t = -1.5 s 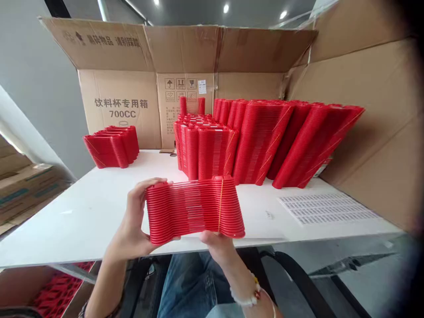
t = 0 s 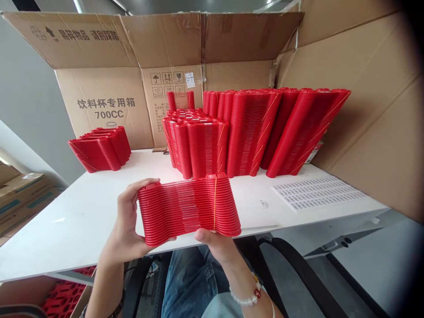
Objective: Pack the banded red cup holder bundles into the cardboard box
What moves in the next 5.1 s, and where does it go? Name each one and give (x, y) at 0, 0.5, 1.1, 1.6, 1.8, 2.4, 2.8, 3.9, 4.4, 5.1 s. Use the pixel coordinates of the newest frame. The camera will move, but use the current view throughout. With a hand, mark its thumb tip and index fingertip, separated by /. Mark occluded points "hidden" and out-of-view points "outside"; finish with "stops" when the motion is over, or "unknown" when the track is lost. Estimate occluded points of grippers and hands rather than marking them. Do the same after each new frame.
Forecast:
banded red cup holder bundle: (188, 208) (190, 207) (177, 197) (179, 196) (180, 196) (186, 206) (190, 207) (196, 204) (195, 199) (189, 204)
left hand: (175, 232)/(147, 181) (176, 234)/(152, 181) (167, 223)/(145, 174) (167, 224)/(147, 175) (168, 224)/(148, 175) (169, 233)/(156, 178) (170, 237)/(157, 180) (179, 228)/(163, 175) (177, 217)/(158, 171) (151, 189)/(154, 172)
right hand: (192, 233)/(184, 201) (192, 231)/(183, 204) (207, 206)/(211, 188) (210, 206)/(212, 188) (210, 206)/(212, 189) (217, 233)/(220, 180) (230, 240)/(223, 178) (232, 196)/(233, 177) (231, 199)/(233, 180) (221, 204)/(225, 183)

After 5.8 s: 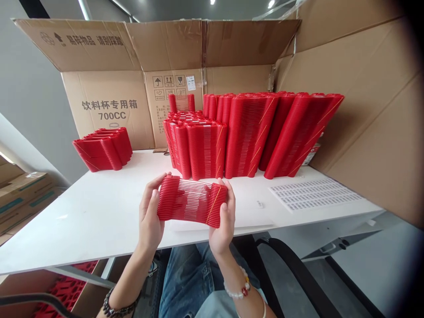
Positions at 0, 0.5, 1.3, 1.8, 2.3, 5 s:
banded red cup holder bundle: (191, 201) (191, 201) (192, 200) (177, 182) (164, 151) (171, 60)
left hand: (156, 187)/(166, 176) (157, 189)/(161, 177) (162, 186)/(164, 172) (146, 176)/(141, 162) unknown
right hand: (225, 202)/(227, 182) (223, 198)/(225, 179) (224, 199)/(224, 182) (204, 174)/(209, 153) (198, 170)/(206, 104) (210, 94)/(207, 52)

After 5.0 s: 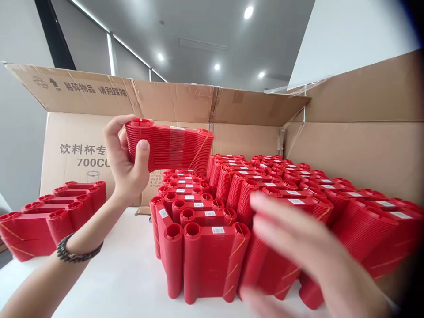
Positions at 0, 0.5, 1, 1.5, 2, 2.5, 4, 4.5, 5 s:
banded red cup holder bundle: (170, 148) (161, 147) (167, 147) (174, 155) (171, 162) (172, 156) (160, 246) (130, 283) (122, 281)
left hand: (147, 140)/(141, 120) (139, 135)/(133, 117) (127, 129)/(141, 124) (147, 136)/(173, 153) (163, 149)/(173, 153) (157, 148)/(166, 152) (129, 255)/(149, 260) (120, 261)/(130, 234) (122, 260)/(123, 236)
right hand: (240, 239)/(250, 184) (195, 170)/(182, 125) (191, 166)/(186, 133) (201, 161)/(188, 140) (203, 162)/(182, 142) (189, 146)/(193, 139) (178, 233)/(183, 214) (134, 269)/(138, 236) (126, 277)/(138, 231)

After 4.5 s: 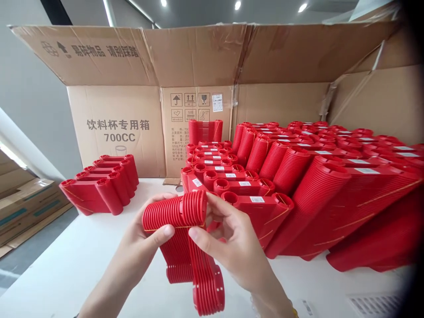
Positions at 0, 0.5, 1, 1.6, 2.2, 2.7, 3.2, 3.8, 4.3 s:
banded red cup holder bundle: (185, 240) (178, 238) (172, 235) (165, 231) (168, 237) (168, 236) (165, 248) (164, 251) (163, 248)
left hand: (172, 222)/(172, 200) (173, 221)/(168, 201) (179, 235)/(161, 208) (177, 235)/(158, 209) (183, 237)/(163, 213) (177, 238)/(166, 213) (178, 249)/(178, 225) (179, 251)/(175, 231) (179, 247)/(173, 223)
right hand: (188, 229)/(185, 201) (181, 235)/(183, 197) (171, 243)/(176, 196) (173, 238)/(180, 189) (186, 242)/(191, 215) (180, 244)/(188, 213) (169, 263)/(174, 227) (178, 260)/(175, 227) (171, 257)/(168, 218)

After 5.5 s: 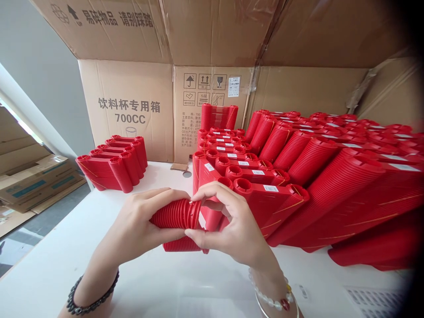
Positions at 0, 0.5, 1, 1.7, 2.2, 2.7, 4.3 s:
banded red cup holder bundle: (179, 221) (178, 221) (179, 219) (177, 221) (153, 218) (160, 212) (226, 229)
left hand: (193, 225)/(188, 204) (193, 224)/(188, 202) (192, 218)/(189, 198) (191, 220)/(183, 196) (124, 277)/(125, 173) unknown
right hand: (186, 232)/(191, 204) (184, 232)/(187, 199) (187, 227)/(188, 195) (180, 224)/(186, 198) (176, 213)/(176, 184) (144, 240)/(188, 173) (239, 281)/(272, 158)

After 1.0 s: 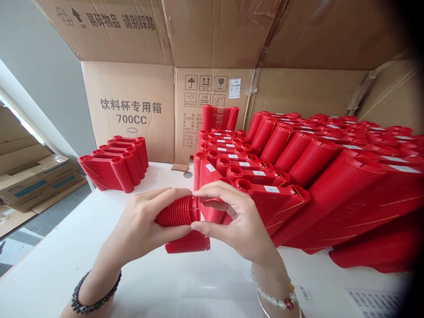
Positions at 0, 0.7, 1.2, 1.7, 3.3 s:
banded red cup holder bundle: (182, 219) (180, 220) (156, 217) (163, 212) (229, 228)
left hand: (194, 218)/(191, 198) (193, 220)/(185, 196) (130, 274)/(128, 173) unknown
right hand: (190, 226)/(190, 195) (182, 224)/(188, 198) (178, 213)/(178, 184) (147, 239)/(190, 174) (243, 278)/(274, 158)

